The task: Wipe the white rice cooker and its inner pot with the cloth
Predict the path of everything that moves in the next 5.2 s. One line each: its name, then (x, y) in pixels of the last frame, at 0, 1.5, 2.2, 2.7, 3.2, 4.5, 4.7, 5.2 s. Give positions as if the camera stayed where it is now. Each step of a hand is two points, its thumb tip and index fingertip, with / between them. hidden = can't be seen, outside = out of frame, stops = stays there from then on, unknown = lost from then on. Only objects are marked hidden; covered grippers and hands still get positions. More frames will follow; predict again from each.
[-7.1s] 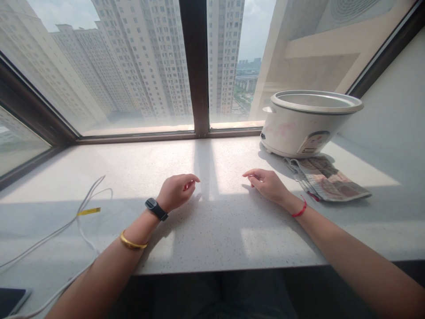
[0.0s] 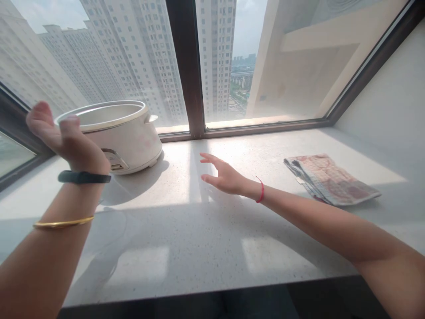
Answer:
brown checked cloth: (330, 181) (86, 205) (104, 202) stops
left hand: (95, 128)/(67, 108) (164, 177)/(157, 174) (197, 175)/(195, 177) (195, 179)/(194, 172) (200, 183)/(202, 175) (206, 188)/(207, 190) stops
right hand: (202, 172)/(199, 152) (240, 173)/(240, 159) (252, 172)/(259, 178) (244, 173)/(243, 164) (246, 173)/(242, 167) (244, 176)/(238, 174) stops

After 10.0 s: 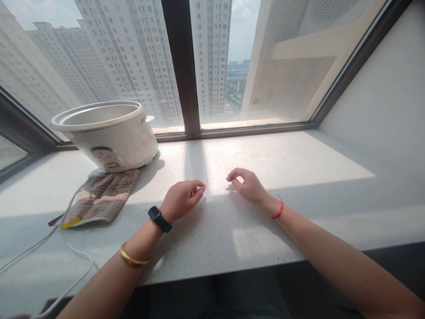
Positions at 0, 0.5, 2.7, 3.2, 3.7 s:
white rice cooker: (112, 137) (112, 137) (112, 137) (134, 131) (157, 124)
left hand: (203, 189)/(204, 190) (203, 189)/(204, 190) (47, 112)/(62, 120) unknown
right hand: (234, 180)/(229, 183) (233, 179)/(231, 180) (141, 137)/(158, 114) unknown

